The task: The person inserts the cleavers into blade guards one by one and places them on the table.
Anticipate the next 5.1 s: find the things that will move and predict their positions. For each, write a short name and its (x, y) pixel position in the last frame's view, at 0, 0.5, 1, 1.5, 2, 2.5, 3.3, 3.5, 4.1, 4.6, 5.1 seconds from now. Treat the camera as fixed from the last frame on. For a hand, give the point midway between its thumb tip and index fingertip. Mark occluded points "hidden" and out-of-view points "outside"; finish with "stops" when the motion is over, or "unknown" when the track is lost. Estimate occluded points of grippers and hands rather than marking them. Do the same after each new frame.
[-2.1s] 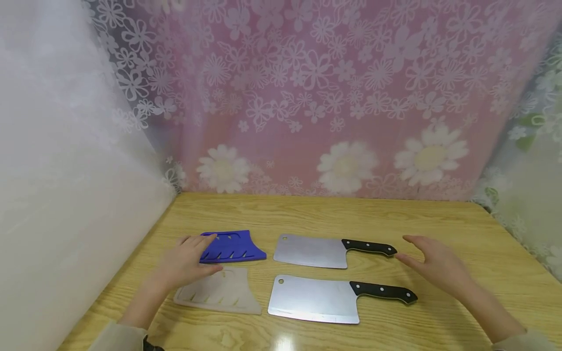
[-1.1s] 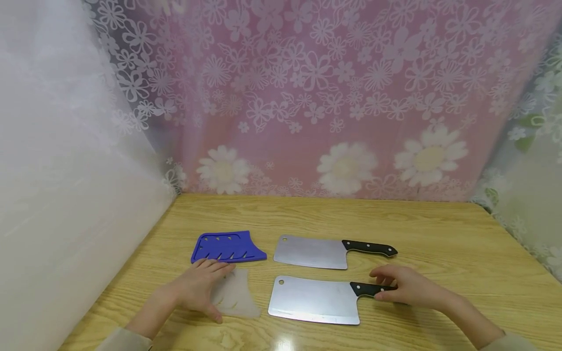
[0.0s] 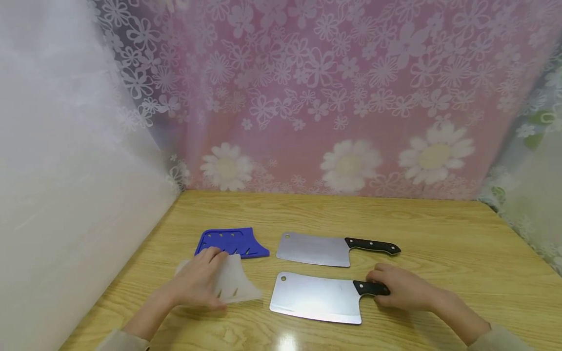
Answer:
translucent white blade guard: (221, 280) (226, 275) (236, 276) (243, 277) (246, 278) (247, 277) (247, 278) (248, 277) (249, 275) (247, 280) (250, 284)
steel cleaver with black handle: (338, 297) (342, 286) (339, 272) (338, 266) (337, 266) (337, 265) (336, 265) (336, 266) (332, 279) (335, 289) (338, 291)
left hand: (233, 279) (239, 273) (249, 276) (258, 277) (260, 277) (262, 276) (262, 277) (263, 277) (261, 276) (260, 280) (265, 284)
right hand: (374, 291) (372, 280) (371, 271) (370, 266) (371, 265) (369, 266) (371, 263) (370, 265) (367, 275) (367, 281) (369, 281)

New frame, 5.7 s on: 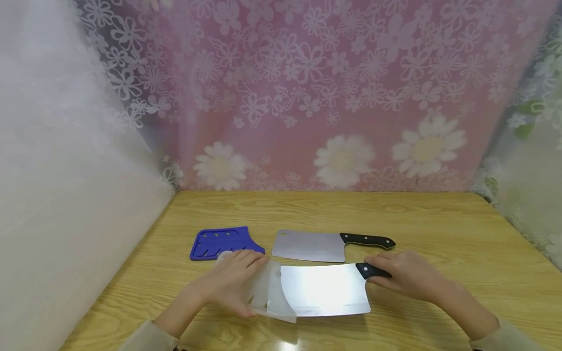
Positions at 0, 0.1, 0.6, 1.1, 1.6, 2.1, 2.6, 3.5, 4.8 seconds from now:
translucent white blade guard: (251, 287) (252, 289) (250, 295) (246, 296) (259, 294) (264, 290) (268, 291) (274, 288) (276, 288)
steel cleaver with black handle: (342, 287) (343, 290) (348, 299) (345, 304) (333, 298) (323, 293) (315, 290) (308, 288) (303, 287)
left hand: (268, 286) (268, 288) (260, 294) (255, 296) (265, 292) (272, 288) (276, 288) (279, 286) (280, 287)
right hand: (371, 273) (372, 275) (377, 285) (375, 290) (364, 287) (354, 284) (346, 281) (340, 279) (333, 281)

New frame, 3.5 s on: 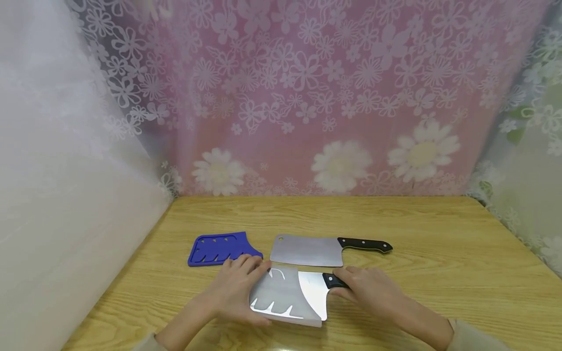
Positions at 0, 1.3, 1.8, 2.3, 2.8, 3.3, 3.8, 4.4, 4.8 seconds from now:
translucent white blade guard: (272, 293) (275, 294) (265, 294) (258, 299) stops
steel cleaver with black handle: (306, 292) (301, 292) (293, 293) (286, 298) stops
left hand: (277, 291) (278, 292) (269, 292) (262, 295) (262, 298) (252, 282) (232, 246) (232, 243) (236, 246)
right hand: (337, 284) (331, 286) (322, 285) (316, 291) (316, 293) (328, 285) (366, 246) (366, 239) (365, 245)

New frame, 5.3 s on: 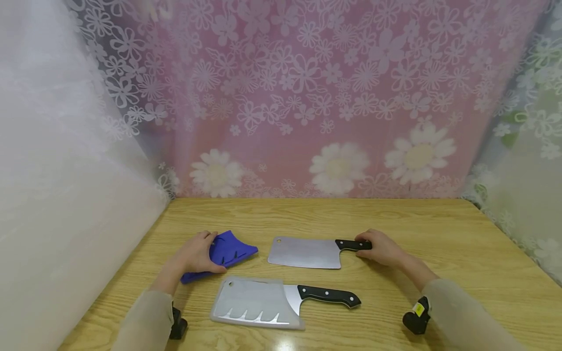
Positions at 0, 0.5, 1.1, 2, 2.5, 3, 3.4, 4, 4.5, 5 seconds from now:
blue blade guard: (219, 253) (215, 255) (226, 265) (242, 269) (244, 270) (244, 268) (244, 269) (243, 278) (245, 285) (245, 291)
steel cleaver with black handle: (322, 253) (323, 254) (329, 257) (330, 253) (332, 250) (329, 255) (326, 263) (329, 275) (332, 280) (332, 287)
left hand: (228, 249) (222, 252) (236, 261) (253, 267) (257, 268) (256, 265) (255, 267) (256, 278) (258, 282) (263, 289)
right hand: (361, 246) (359, 249) (359, 252) (364, 250) (365, 249) (357, 250) (356, 256) (358, 264) (361, 264) (358, 273)

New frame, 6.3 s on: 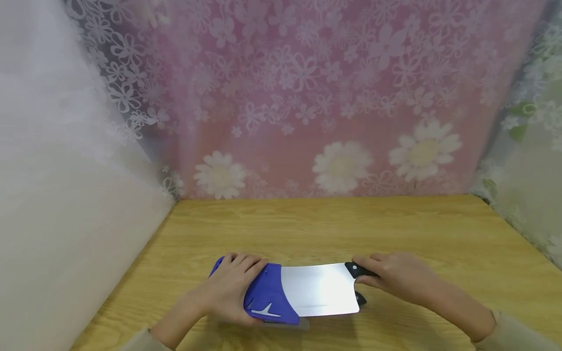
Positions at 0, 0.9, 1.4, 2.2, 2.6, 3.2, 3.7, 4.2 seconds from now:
blue blade guard: (254, 290) (268, 285) (274, 287) (275, 284) (278, 279) (274, 264) (272, 247) (270, 254)
steel cleaver with black handle: (331, 286) (315, 283) (307, 284) (301, 281) (301, 277) (300, 263) (296, 247) (293, 253)
left hand: (272, 289) (287, 285) (290, 288) (292, 284) (285, 280) (275, 263) (270, 246) (270, 251)
right hand: (361, 273) (344, 274) (338, 276) (328, 273) (329, 268) (335, 256) (342, 241) (335, 249)

